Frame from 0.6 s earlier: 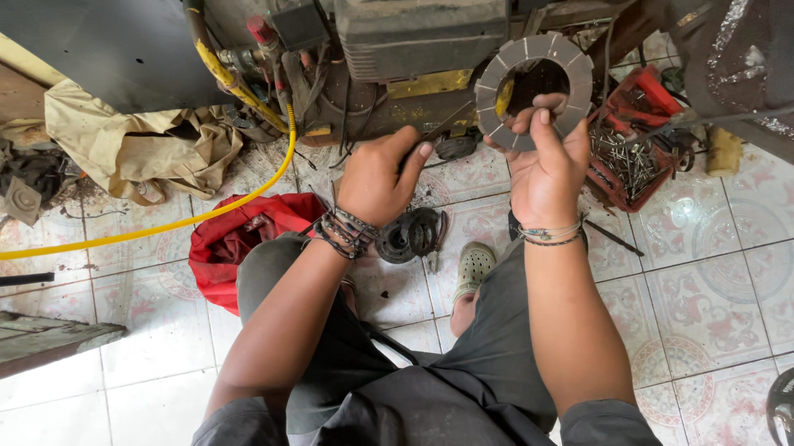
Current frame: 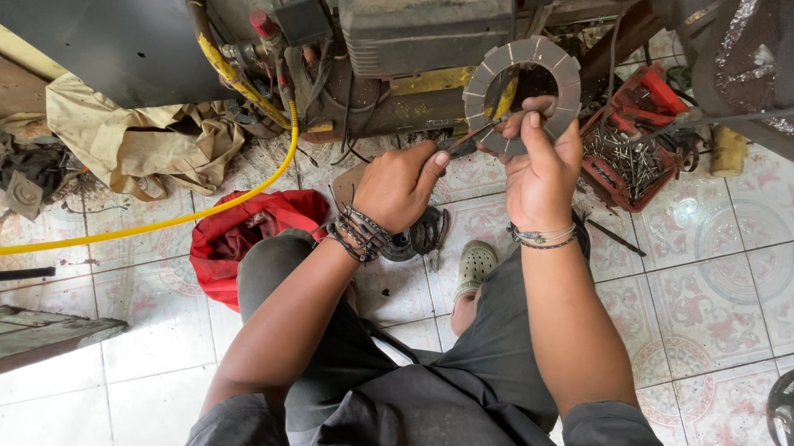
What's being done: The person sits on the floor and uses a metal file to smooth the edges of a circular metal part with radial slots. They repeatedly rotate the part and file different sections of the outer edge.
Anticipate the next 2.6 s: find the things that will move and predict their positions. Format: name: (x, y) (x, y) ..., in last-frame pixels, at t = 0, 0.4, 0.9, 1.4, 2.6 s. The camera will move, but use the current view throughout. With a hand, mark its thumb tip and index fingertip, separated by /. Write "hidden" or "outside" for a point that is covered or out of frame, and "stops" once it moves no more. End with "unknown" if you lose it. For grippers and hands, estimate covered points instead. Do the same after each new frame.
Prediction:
slotted metal ring disc: (522, 95) (504, 102) (504, 103) (501, 103) (508, 102)
right hand: (535, 114)/(532, 104) (520, 116)/(518, 109) (516, 119)/(514, 110) (517, 117)/(517, 113) (524, 115)/(523, 109)

